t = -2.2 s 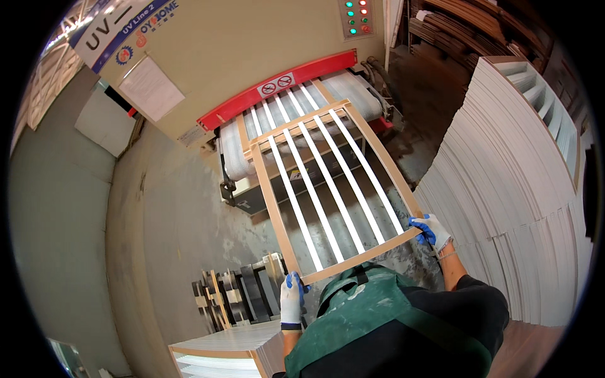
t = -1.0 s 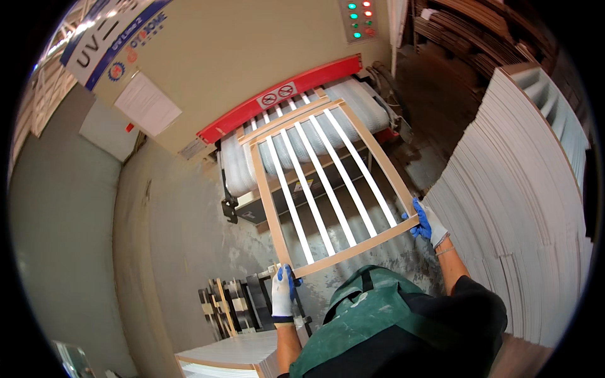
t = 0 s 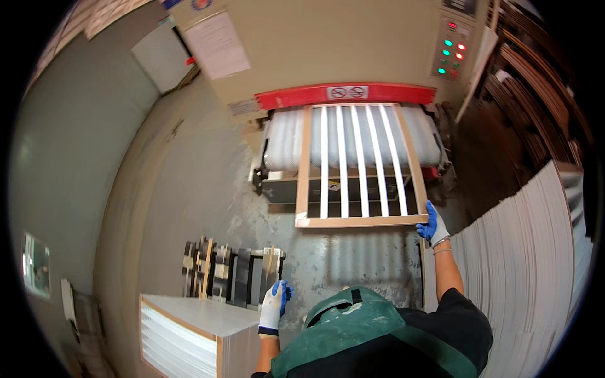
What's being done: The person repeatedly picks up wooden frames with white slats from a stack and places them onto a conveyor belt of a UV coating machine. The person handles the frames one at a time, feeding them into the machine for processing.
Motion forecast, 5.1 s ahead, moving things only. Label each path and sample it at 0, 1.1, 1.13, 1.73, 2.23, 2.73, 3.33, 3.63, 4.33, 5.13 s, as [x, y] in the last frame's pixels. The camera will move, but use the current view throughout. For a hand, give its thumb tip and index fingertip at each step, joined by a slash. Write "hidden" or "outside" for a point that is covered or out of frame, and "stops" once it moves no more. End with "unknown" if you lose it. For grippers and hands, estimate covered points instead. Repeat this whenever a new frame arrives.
wooden frame with white slats: [359, 161] [363, 129] [363, 129] [363, 129] [363, 129] [363, 129] [363, 129] hidden hidden hidden
wooden frame with white slats: [178, 345] [171, 375] [171, 376] [184, 362] [257, 322] [348, 289] [362, 236] [352, 224] [352, 199] [358, 278]
wooden frame with white slats: hidden hidden hidden [179, 370] [254, 331] [347, 291] [361, 237] [352, 223] [351, 189] [366, 166]
left hand: [280, 284]/[286, 283] outside outside outside [241, 339]/[240, 336] [274, 297]/[274, 296] [278, 274]/[283, 277] [275, 264]/[287, 274] [280, 244]/[291, 250] [288, 303]/[295, 313]
right hand: [428, 202]/[418, 211] [213, 345]/[220, 338] [214, 346]/[220, 337] [257, 325]/[262, 322] [367, 313]/[367, 310] [418, 297]/[414, 297] [432, 250]/[423, 256] [433, 242]/[423, 242] [432, 226]/[426, 221] [433, 281]/[432, 282]

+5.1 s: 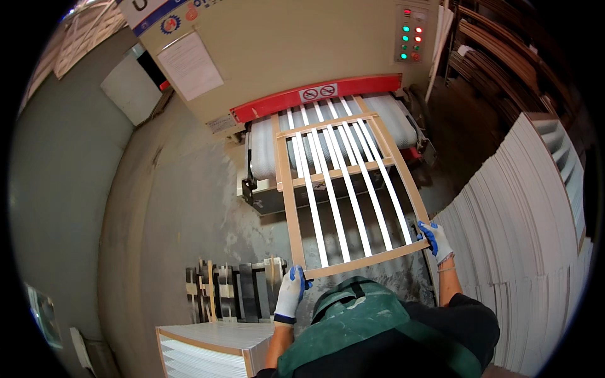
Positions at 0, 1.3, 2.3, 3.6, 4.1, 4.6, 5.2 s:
wooden frame with white slats: [344, 192] [357, 201] [349, 177] [342, 152] [343, 120] stops
wooden frame with white slats: [201, 362] [201, 362] [201, 362] [201, 362] [221, 375] [225, 376] [250, 316]
left hand: [298, 267]/[306, 278] [302, 279]/[309, 290] [299, 251]/[304, 260] [271, 346]/[262, 341] outside outside outside
right hand: [422, 223]/[421, 227] [428, 238]/[424, 238] [423, 204]/[419, 209] [423, 177]/[411, 182] [252, 332]/[258, 333] [241, 348]/[249, 345] [317, 310]/[322, 307]

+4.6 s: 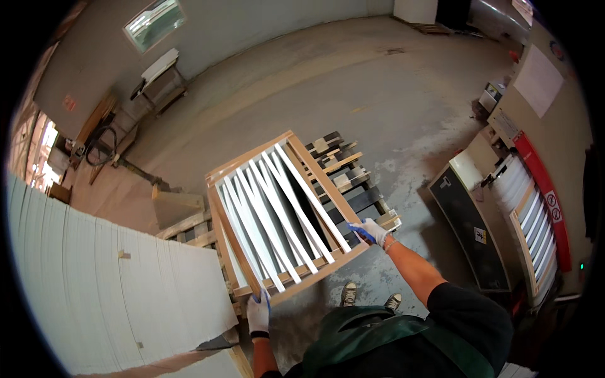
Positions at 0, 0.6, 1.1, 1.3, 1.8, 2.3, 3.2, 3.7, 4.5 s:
wooden frame with white slats: [282, 215] [412, 225] [509, 270] [513, 276] [522, 269] [533, 258] [535, 257] [527, 279] [520, 291]
wooden frame with white slats: [282, 218] [472, 238] [554, 289] [553, 293] [557, 284] [564, 270] [571, 255] stops
left hand: [264, 292]/[262, 298] [322, 282]/[316, 276] [435, 249]/[420, 258] [445, 249]/[431, 257] [456, 240]/[445, 246] [471, 240]/[462, 247] [475, 241]/[465, 250] [459, 265]/[447, 274] [446, 277]/[434, 285]
right hand: [351, 225]/[354, 231] [448, 278]/[445, 281] [476, 335]/[473, 334] [480, 338]/[477, 337] [494, 332]/[485, 335] [504, 324]/[495, 327] [504, 326]/[498, 325] [486, 346]/[480, 346] [474, 359]/[468, 360]

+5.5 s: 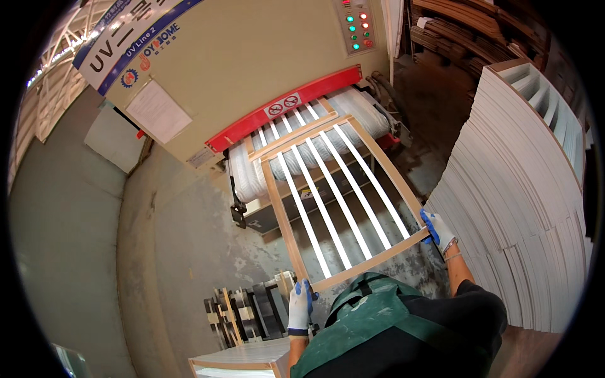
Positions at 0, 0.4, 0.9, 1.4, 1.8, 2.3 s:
wooden frame with white slats: [335, 198] [333, 181] [322, 168] [304, 159] [301, 171] [301, 171]
left hand: [306, 281]/[311, 290] [297, 266]/[304, 275] [290, 262]/[299, 262] [288, 305]/[293, 303] [281, 375]/[278, 374] outside
right hand: [420, 212]/[421, 221] [413, 195]/[414, 205] [401, 182]/[400, 190] [398, 166]/[394, 168] [407, 165]/[393, 173] [269, 347]/[274, 346]

